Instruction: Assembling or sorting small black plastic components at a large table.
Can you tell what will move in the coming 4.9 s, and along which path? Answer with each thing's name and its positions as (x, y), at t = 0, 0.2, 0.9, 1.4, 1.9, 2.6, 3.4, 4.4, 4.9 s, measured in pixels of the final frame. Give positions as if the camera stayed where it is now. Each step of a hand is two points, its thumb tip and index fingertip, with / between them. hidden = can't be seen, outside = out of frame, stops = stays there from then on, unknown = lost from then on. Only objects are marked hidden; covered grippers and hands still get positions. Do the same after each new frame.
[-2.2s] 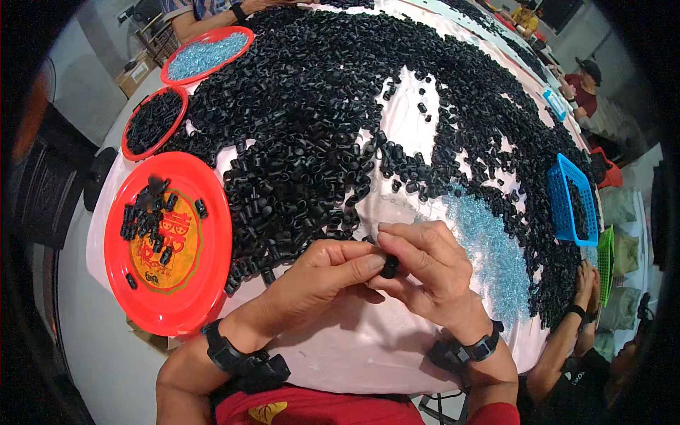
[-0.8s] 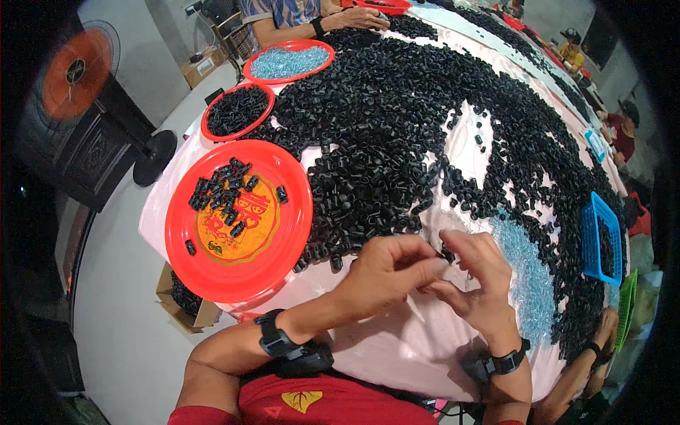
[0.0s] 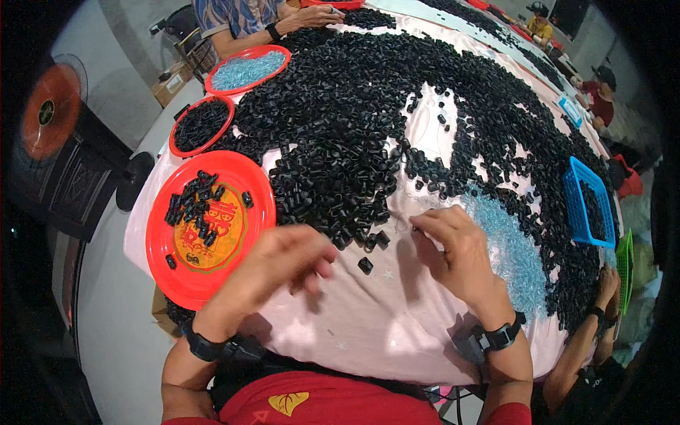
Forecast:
left hand: (319, 239)/(330, 254) (373, 261)/(377, 244) (376, 284)/(391, 240) (370, 284)/(387, 250) (413, 204)/(420, 185) (422, 220)/(426, 202) (411, 245)/(418, 222) (413, 244)/(423, 240) (405, 235)/(414, 231)
right hand: (422, 244)/(415, 223) (433, 232)/(426, 215) (457, 229)/(455, 226) (439, 259)/(439, 255) (443, 241)/(440, 231) (455, 223)/(456, 223) (426, 232)/(421, 223) (428, 245)/(424, 233) (432, 229)/(424, 204)

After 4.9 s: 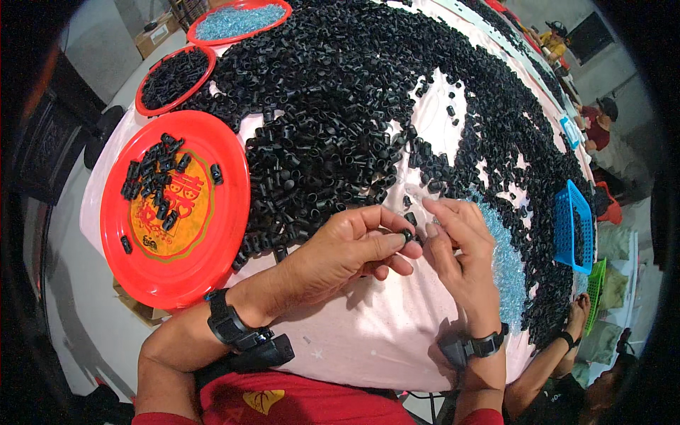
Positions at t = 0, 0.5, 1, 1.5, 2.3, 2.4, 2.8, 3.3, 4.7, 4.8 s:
right hand: (429, 232)/(426, 204) (417, 214)/(418, 199) (419, 233)/(417, 215) (423, 245)/(414, 219) (420, 241)/(416, 224) (419, 240)/(415, 224) (418, 244)/(413, 226) (418, 251)/(415, 239) (422, 251)/(421, 229) (420, 251)/(419, 228)

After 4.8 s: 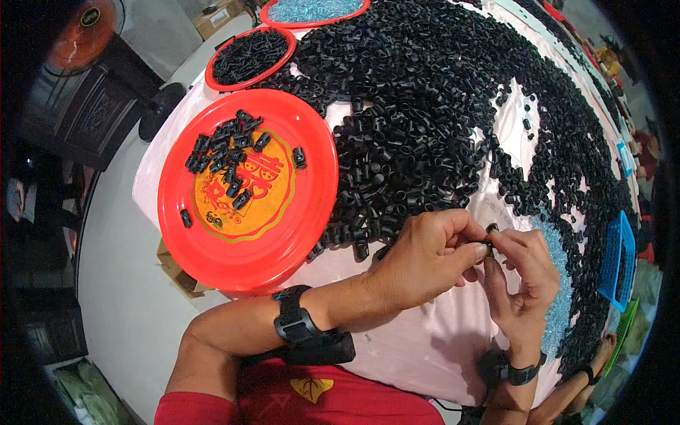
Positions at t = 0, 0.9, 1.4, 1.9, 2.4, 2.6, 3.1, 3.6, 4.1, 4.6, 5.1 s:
small black plastic cap: (488, 246) (491, 251) (483, 253) (484, 249) (501, 252) (496, 254) (486, 250) (495, 252) (436, 252) stops
left hand: (484, 249)/(485, 244) (487, 246)/(494, 248) (484, 252)/(490, 269) (485, 237)/(497, 256) (486, 238)/(496, 251) (500, 258)/(506, 272) (498, 275)/(496, 265) (471, 240)/(478, 249) (373, 163)/(407, 179) (349, 149)/(382, 162) (472, 286)/(486, 249)
right hand: (490, 262)/(496, 239) (468, 270)/(486, 224) (474, 266)/(490, 231) (476, 257)/(492, 226) (485, 264)/(514, 234) (484, 269)/(514, 236) (481, 272)/(507, 238) (484, 267)/(507, 241) (452, 295)/(458, 270) (509, 248)/(509, 235) (522, 254)/(522, 249)

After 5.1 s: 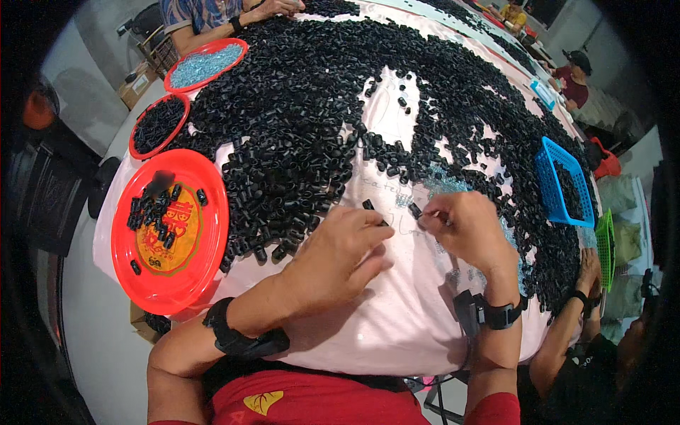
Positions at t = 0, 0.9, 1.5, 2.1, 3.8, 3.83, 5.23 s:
small black plastic cap: hidden hidden hidden hidden (357, 181) (357, 182) (365, 218)
left hand: (380, 260)/(384, 224) (375, 188)/(391, 162) (352, 225)/(358, 213) (363, 222)/(372, 201) (352, 189)/(358, 170) (353, 189)/(357, 171) (363, 229)/(368, 211)
right hand: (430, 216)/(431, 213) (404, 217)/(393, 204) (401, 215)/(393, 204) (405, 212)/(411, 205) (406, 219)/(397, 208) (405, 218)/(396, 208) (399, 223)/(384, 197)

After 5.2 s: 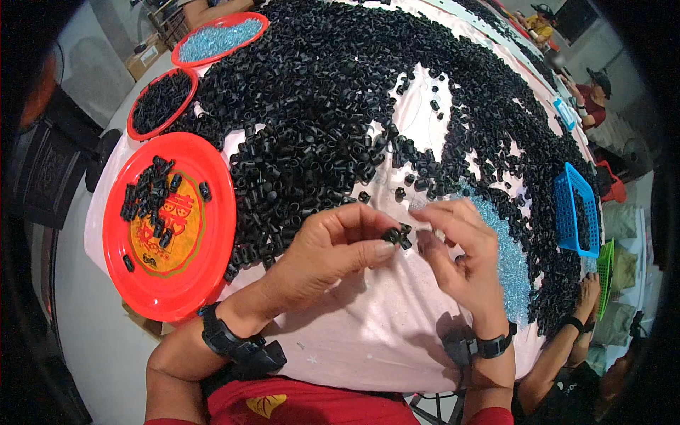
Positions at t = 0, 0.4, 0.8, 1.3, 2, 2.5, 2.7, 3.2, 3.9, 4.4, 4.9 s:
small black plastic cap: (391, 236) (386, 229) (390, 240) (394, 244) (393, 242) (394, 242) (394, 244) (394, 253) (399, 240) (404, 244) (402, 254)
left hand: (388, 250)/(394, 228) (385, 245)/(388, 223) (390, 254)/(394, 233) (391, 256)/(397, 237) (389, 256)/(391, 235) (389, 256)/(394, 238) (387, 255)/(393, 240) (385, 260)/(386, 250) (395, 242)/(399, 237) (401, 247)/(410, 251) (397, 247)/(416, 266)
right hand: (423, 243)/(413, 215) (406, 233)/(401, 200) (419, 229)/(421, 215) (414, 238)/(407, 224) (410, 246)/(403, 230) (408, 248)/(405, 231) (408, 250)/(405, 237) (408, 260)/(407, 249) (399, 262)/(397, 228) (391, 267)/(394, 225) (390, 266)/(396, 232)

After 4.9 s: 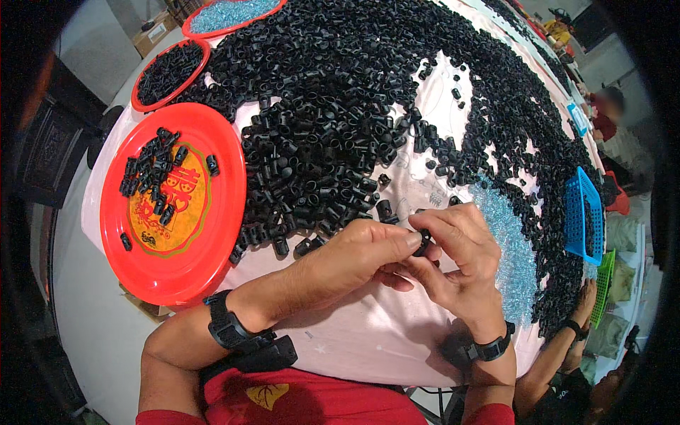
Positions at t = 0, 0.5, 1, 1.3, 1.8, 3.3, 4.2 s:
small black plastic cap: (421, 242) (418, 244) (419, 244) (427, 239) (418, 236) hidden (388, 263)
left hand: (417, 235)/(434, 256) (418, 240)/(433, 261) (414, 233)/(432, 257) (414, 228)/(436, 250) (420, 248)/(418, 249) (155, 140)/(196, 137) (362, 233)/(371, 220)
right hand: (406, 255)/(417, 219) (405, 257)/(413, 224) (408, 253)/(415, 222) (411, 249)/(421, 216) (408, 257)/(416, 215) (415, 239)/(414, 214) (440, 220)/(434, 201)

